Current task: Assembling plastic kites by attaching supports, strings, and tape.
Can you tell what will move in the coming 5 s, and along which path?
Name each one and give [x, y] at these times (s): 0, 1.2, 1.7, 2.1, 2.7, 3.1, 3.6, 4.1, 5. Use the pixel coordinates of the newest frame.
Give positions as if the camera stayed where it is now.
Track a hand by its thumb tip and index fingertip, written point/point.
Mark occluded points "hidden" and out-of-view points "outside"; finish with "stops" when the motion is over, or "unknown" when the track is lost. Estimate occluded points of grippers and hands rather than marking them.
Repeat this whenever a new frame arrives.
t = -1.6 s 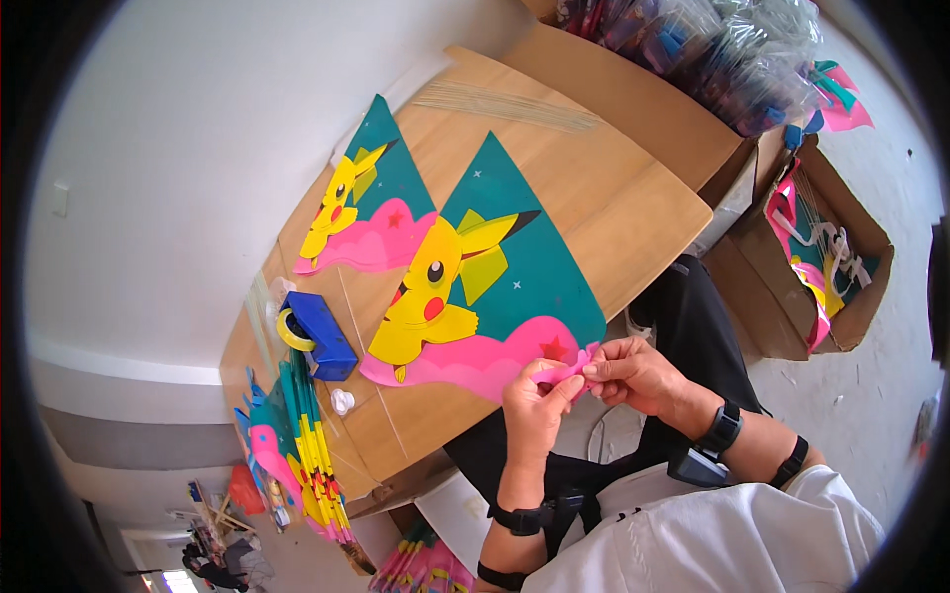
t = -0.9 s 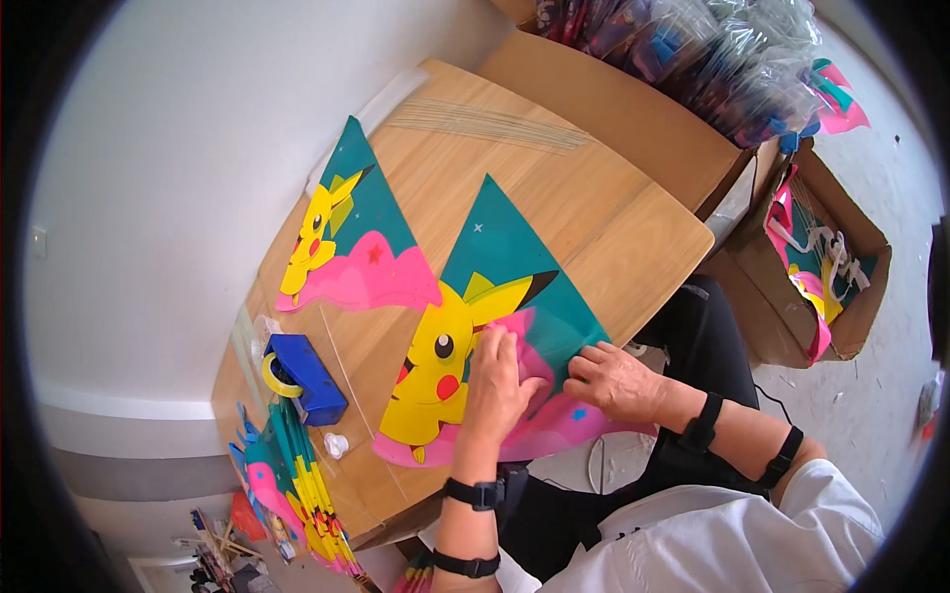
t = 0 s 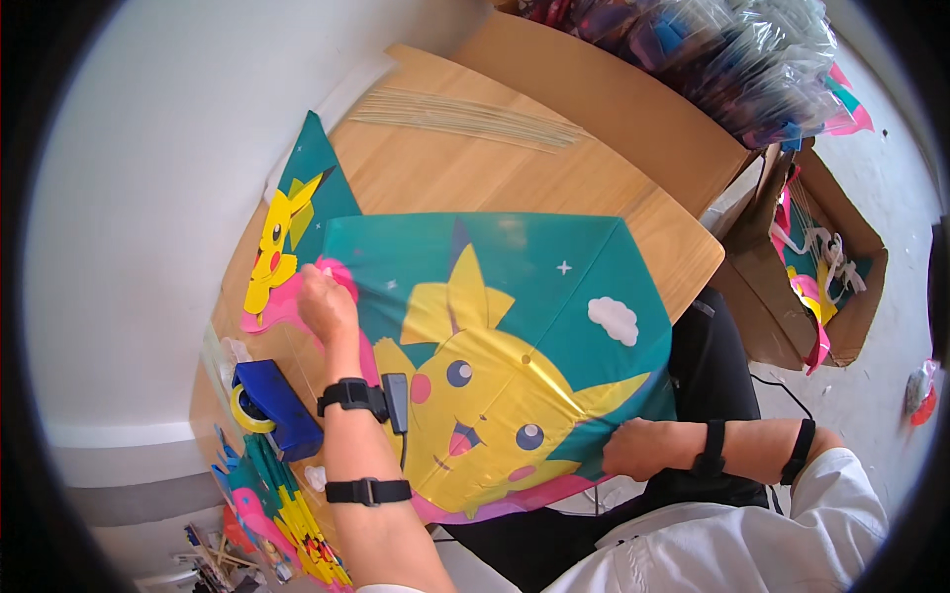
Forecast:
thin kite support rod: hidden hidden hidden hidden hidden hidden hidden [439, 266] [536, 332]
left hand: [327, 270]/[321, 279] [484, 333]/[463, 279] [441, 442]/[413, 403] [485, 426]/[439, 393] [430, 459]/[383, 434] [473, 436]/[428, 405] [468, 431]/[427, 403] [499, 401]/[478, 381] [463, 440]/[465, 427]
right hand: [628, 465]/[623, 466] [580, 387]/[587, 323] [520, 508]/[466, 478] [508, 432]/[479, 385] [580, 270]/[579, 201] [545, 153]/[553, 148] [547, 143]/[548, 141] [550, 396]/[551, 391] [571, 330]/[556, 319]

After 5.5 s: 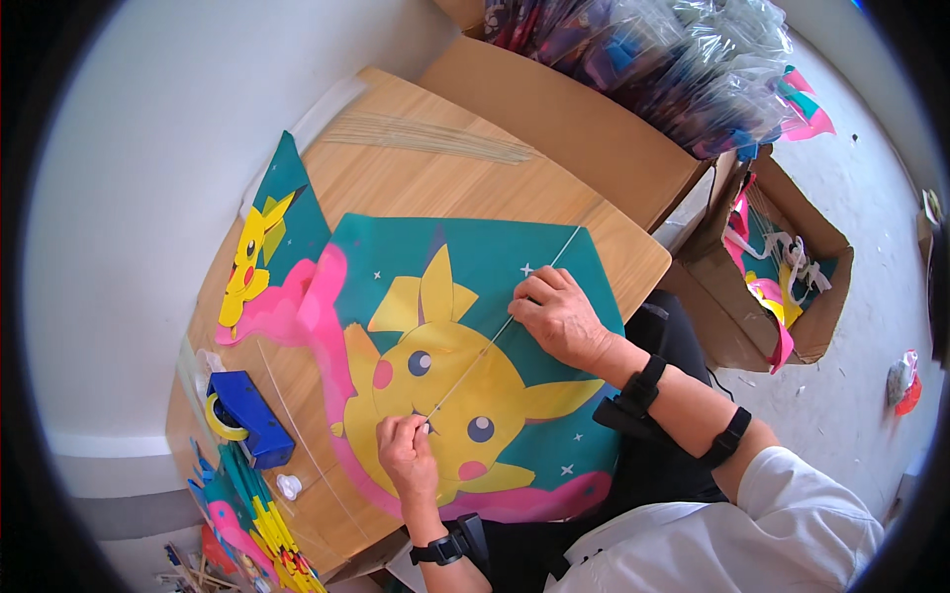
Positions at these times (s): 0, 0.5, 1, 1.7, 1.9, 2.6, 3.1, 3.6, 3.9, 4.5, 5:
long pale wooden stick: [300, 442] [300, 442] [300, 442] [309, 440] [340, 454] [371, 533] [376, 542] [390, 550] [345, 474] [313, 443] [313, 443]
long strip of clear tape: hidden hidden hidden hidden hidden [265, 442] [267, 479] [385, 540] [383, 533] [370, 531] [380, 526]
left hand: [422, 431]/[420, 423] [423, 429]/[421, 422] [471, 365]/[470, 364] [349, 495]/[343, 497] [385, 505]/[386, 508] [257, 446]/[262, 443] [285, 492]/[289, 501] outside outside outside outside
right hand: [528, 317]/[519, 310] [528, 314]/[528, 312] [529, 313]/[529, 310] [490, 388]/[487, 384] [403, 497]/[414, 496] [420, 552]/[428, 556] [409, 556]/[419, 560] [417, 558]/[428, 563] [357, 483]/[369, 491] [268, 445]/[273, 445] [280, 449]/[290, 453]

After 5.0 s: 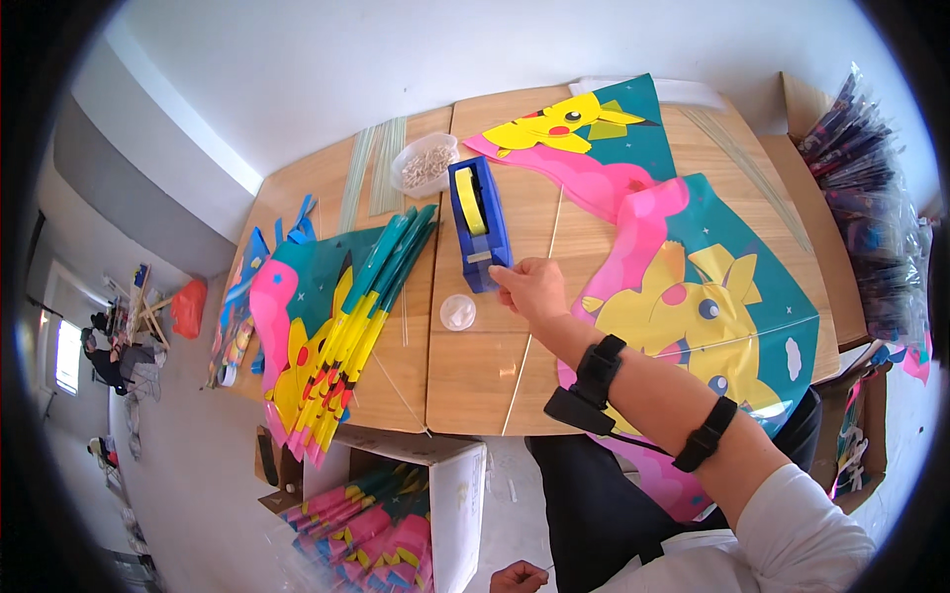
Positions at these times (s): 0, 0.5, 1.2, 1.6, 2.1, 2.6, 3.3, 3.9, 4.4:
Pikachu plastic kite sheet: [707, 329] [707, 329] [707, 329] [707, 329] [707, 329] [707, 329] [707, 329] [707, 329] [741, 335]
long strip of clear tape: [515, 423] [512, 435] [718, 401] [735, 343] [734, 338] [727, 341] [724, 346] [742, 339] hidden
left hand: [538, 578]/[541, 579] [526, 577]/[528, 576] [518, 493]/[522, 484] [572, 381]/[568, 382] [569, 363]/[566, 365] [589, 363]/[584, 364] [591, 367]/[579, 368] [678, 394]/[672, 342] [809, 313]/[815, 297]
right hand: [496, 274]/[504, 287] [487, 293]/[494, 296] [809, 326]/[813, 331] [810, 322]/[813, 327] [814, 320]/[816, 324] stops

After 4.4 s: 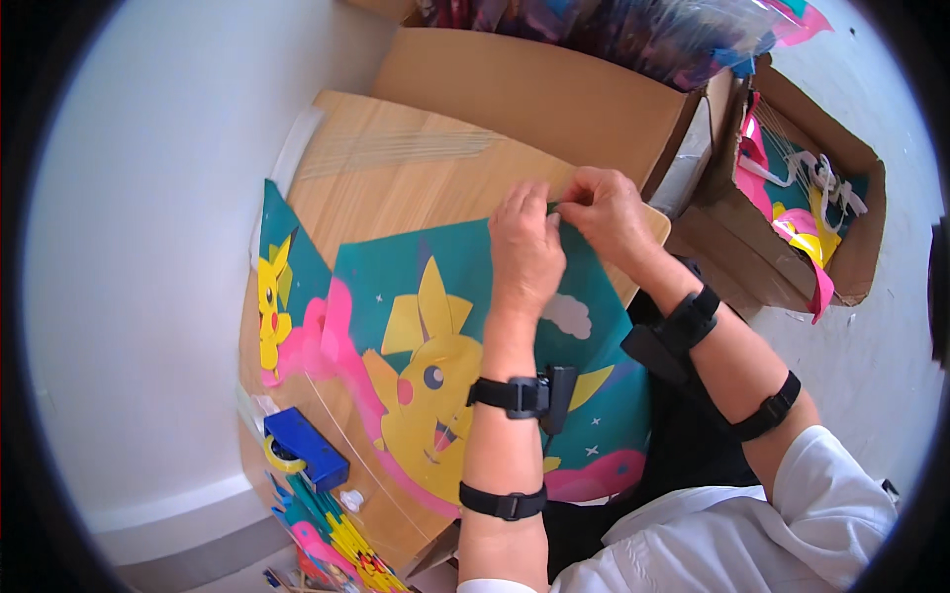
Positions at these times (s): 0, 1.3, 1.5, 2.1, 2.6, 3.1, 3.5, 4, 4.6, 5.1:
Pikachu plastic kite sheet: [482, 363] [488, 376] [492, 369] [454, 394] [431, 397] [436, 388] [448, 408] [448, 407] [442, 406] [448, 386]
thin kite support rod: hidden [513, 315] [502, 326] [499, 367] hidden hidden hidden hidden hidden hidden
short piece of clear tape: hidden hidden hidden hidden hidden hidden hidden [328, 469] [334, 480] [393, 396]
left hand: [555, 218]/[548, 188] [542, 236]/[534, 239] [523, 234]/[514, 241] [549, 466]/[475, 459] [404, 463]/[400, 450] [361, 354]/[357, 351] [326, 357]/[309, 348] [318, 468]/[320, 467] [335, 478]/[338, 482] [388, 404]/[388, 404]
right hand: [570, 204]/[574, 203] [545, 219]/[546, 234] [530, 244]/[532, 263] [520, 379]/[495, 398] [589, 327]/[569, 264] [552, 277]/[551, 290] [556, 256]/[563, 266] [561, 259]/[568, 266] [556, 266]/[561, 271] [545, 287]/[541, 283]

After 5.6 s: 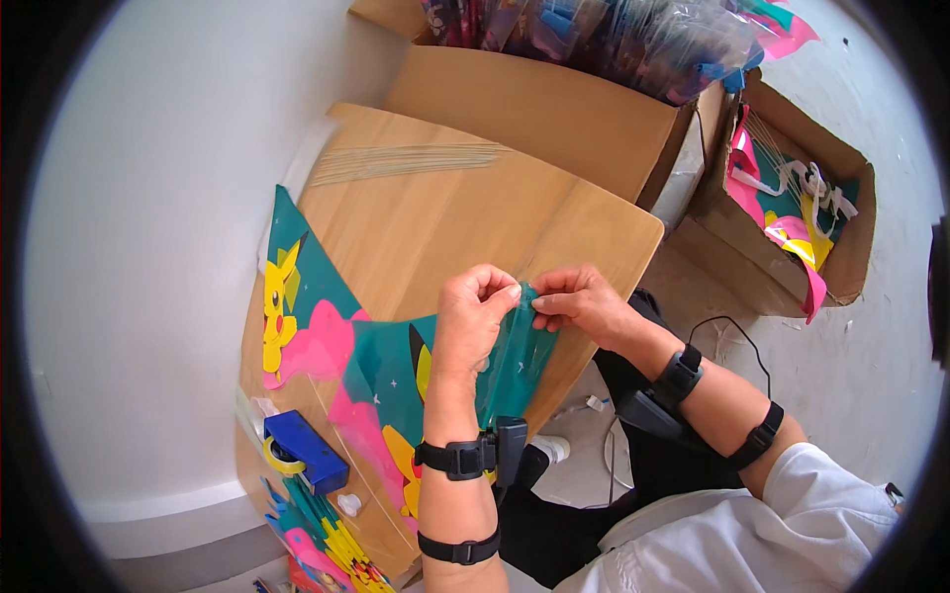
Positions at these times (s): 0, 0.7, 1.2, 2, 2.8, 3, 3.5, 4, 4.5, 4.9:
Pikachu plastic kite sheet: [430, 388] [433, 388] [425, 389] [429, 390] [432, 380] [433, 378] [452, 388] [488, 408] [453, 436] [428, 478]
left hand: [517, 287]/[516, 287] [518, 285]/[518, 285] [492, 264]/[479, 251] [525, 292]/[523, 294] [522, 287]/[524, 269] [523, 287]/[525, 272] [527, 298]/[519, 303] [450, 406]/[437, 392] [516, 489]/[497, 498] [447, 508]/[437, 511]
right hand: [535, 300]/[522, 298] [530, 298]/[529, 308] [527, 299]/[531, 313] [529, 299]/[530, 310] [537, 289]/[535, 275] [539, 288]/[537, 279] [526, 292]/[533, 298] [544, 265]/[553, 287] [565, 272]/[564, 295] [579, 346]/[575, 329]

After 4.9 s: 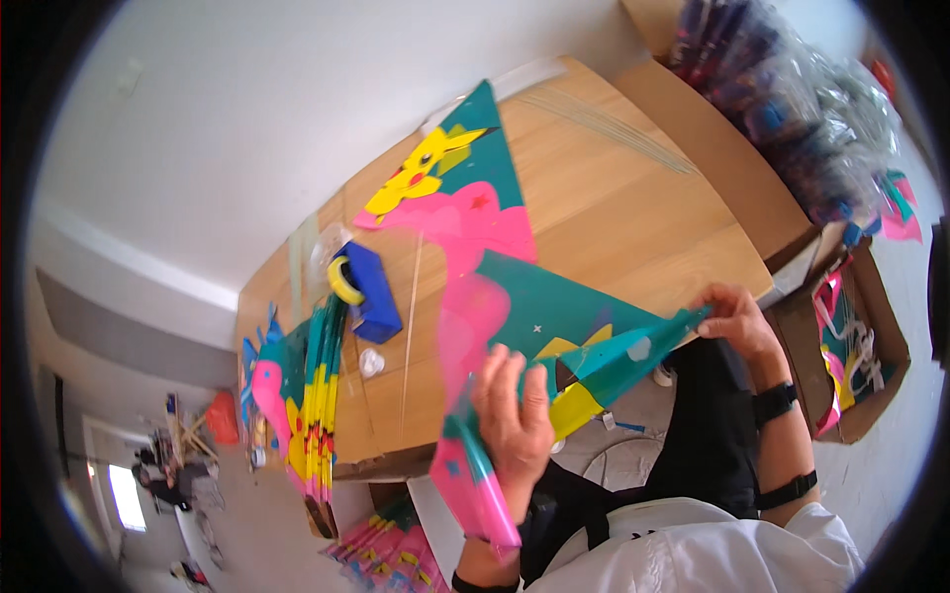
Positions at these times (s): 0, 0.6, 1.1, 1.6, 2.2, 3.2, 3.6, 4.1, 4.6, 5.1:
Pikachu plastic kite sheet: [549, 348] [409, 370] [253, 368] [298, 381] stops
Pikachu plastic kite sheet: [453, 175] [453, 175] [453, 175] [453, 175] [453, 175] [468, 183] [468, 181] [560, 264] [587, 272] [579, 276]
left hand: [544, 386]/[547, 378] [386, 436]/[375, 418] [254, 412]/[243, 395] [331, 387]/[326, 380] [359, 349]/[354, 353] [435, 178]/[440, 176] [518, 255]/[512, 249] [605, 417]/[614, 403] [618, 389]/[605, 390] [578, 313]/[568, 291]
right hand: [700, 320]/[698, 310] [683, 279]/[678, 287] [620, 321]/[621, 330] [614, 334]/[618, 336] [608, 341]/[611, 341] [597, 352]/[599, 350] [596, 332]/[595, 344] [621, 380]/[617, 395] [647, 385]/[647, 399] [636, 381]/[638, 365]

